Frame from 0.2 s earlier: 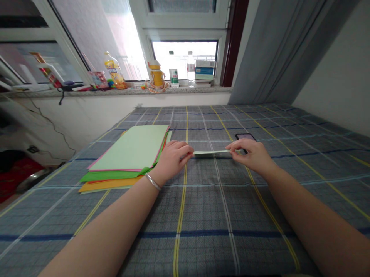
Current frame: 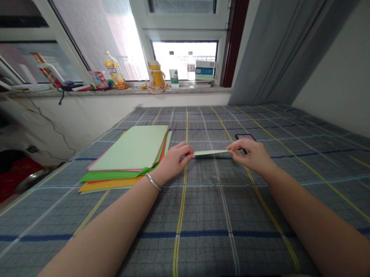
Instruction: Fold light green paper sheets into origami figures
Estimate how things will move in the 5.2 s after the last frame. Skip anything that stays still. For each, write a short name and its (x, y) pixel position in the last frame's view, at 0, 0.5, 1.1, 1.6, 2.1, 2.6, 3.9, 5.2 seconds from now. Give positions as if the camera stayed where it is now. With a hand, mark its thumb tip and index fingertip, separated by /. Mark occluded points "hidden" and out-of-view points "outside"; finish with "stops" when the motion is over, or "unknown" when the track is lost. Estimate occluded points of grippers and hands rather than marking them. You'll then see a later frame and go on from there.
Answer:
light green folded paper sheet: (209, 152) (209, 154) (202, 145) (216, 151) (216, 165) (217, 165) (206, 154) (208, 153)
left hand: (194, 155)/(193, 158) (188, 144)/(191, 158) (186, 149)/(181, 144) (194, 152)/(197, 153) (204, 181)/(208, 170) (203, 169)/(202, 169) (194, 170)/(195, 168) (199, 167)/(195, 168)
right hand: (233, 153)/(230, 152) (232, 152)/(229, 153) (229, 152)/(228, 152) (229, 148)/(234, 129) (225, 162)/(218, 145) (227, 163)/(222, 141) (214, 176)/(208, 178) (212, 160)/(217, 161)

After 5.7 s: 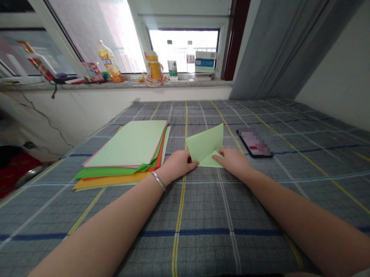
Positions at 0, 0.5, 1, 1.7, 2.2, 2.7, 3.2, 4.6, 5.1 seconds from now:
left hand: (197, 164)/(193, 164) (192, 164)/(192, 164) (192, 157)/(180, 130) (206, 170)/(211, 160) (206, 175)/(211, 160) (197, 173)/(197, 173) (202, 175)/(209, 166) (201, 173)/(202, 168) (198, 172)/(197, 172)
right hand: (213, 156)/(219, 159) (213, 156)/(220, 160) (213, 156)/(219, 158) (214, 156)/(218, 154) (209, 159)/(209, 158) (205, 165)/(211, 159) (208, 164)/(210, 159) unknown

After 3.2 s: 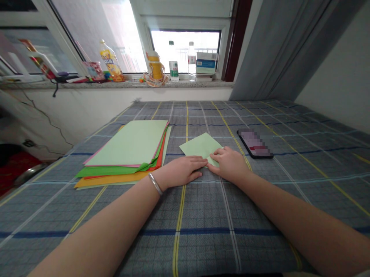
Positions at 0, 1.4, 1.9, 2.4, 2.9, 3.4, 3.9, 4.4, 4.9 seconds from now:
left hand: (202, 175)/(210, 166) (202, 173)/(202, 168) (199, 172)/(198, 172) (197, 170)/(195, 171) (204, 168)/(208, 164) (209, 162)/(205, 163) (203, 158)/(201, 160) (198, 156)/(198, 158) (199, 156)/(200, 157)

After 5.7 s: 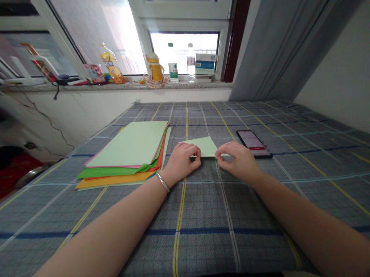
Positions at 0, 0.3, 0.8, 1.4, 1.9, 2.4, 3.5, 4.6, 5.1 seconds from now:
light green folded paper sheet: (204, 147) (205, 146) (205, 147) (204, 145) (207, 149) (198, 133) (209, 157) (207, 159) (206, 157)
left hand: (197, 158)/(199, 159) (193, 157)/(195, 158) (189, 157)/(190, 158) (185, 155)/(187, 154) (201, 163)/(204, 144) (189, 145)/(192, 147) (194, 158)/(175, 136) (201, 167)/(202, 153) (199, 175)/(204, 155)
right hand: (220, 157)/(218, 159) (225, 153)/(223, 154) (227, 152)/(225, 154) (229, 151)/(227, 152) (222, 157)/(219, 159) (226, 149)/(223, 145) (220, 162)/(220, 144) (226, 164)/(215, 165) (218, 157)/(219, 159)

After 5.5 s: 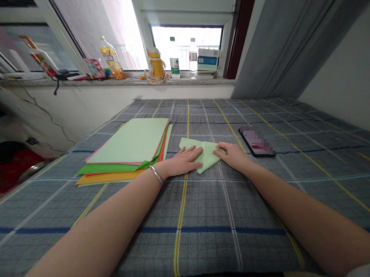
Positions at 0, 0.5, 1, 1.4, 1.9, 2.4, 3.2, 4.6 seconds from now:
left hand: (202, 166)/(204, 150) (205, 166)/(202, 149) (205, 169)/(202, 150) (204, 173)/(202, 150) (202, 173)/(202, 151) (204, 168)/(205, 153) (208, 164)/(208, 151) (207, 173)/(207, 150)
right hand: (214, 152)/(214, 153) (212, 153)/(213, 152) (211, 152)/(212, 151) (211, 152)/(213, 151) (212, 152)/(213, 151) (212, 153)/(211, 151) (209, 156)/(208, 153) (225, 157)/(221, 152)

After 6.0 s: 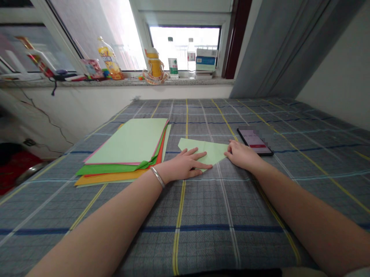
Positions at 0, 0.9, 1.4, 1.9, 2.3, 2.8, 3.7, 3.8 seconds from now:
light green folded paper sheet: (209, 152) (200, 152) (205, 147) (207, 146) stops
left hand: (201, 173)/(211, 169) (192, 178)/(198, 181) (205, 160)/(203, 161) (209, 157)/(207, 160) (202, 152)/(201, 156) (193, 143)/(193, 147) (201, 151)/(201, 155) (203, 154)/(204, 156)
right hand: (226, 153)/(228, 152) (213, 165)/(211, 166) (213, 157)/(211, 158) (213, 157)/(212, 159) (219, 151)/(218, 154) (227, 147)/(227, 149) (214, 153)/(214, 152) (213, 153)/(214, 155)

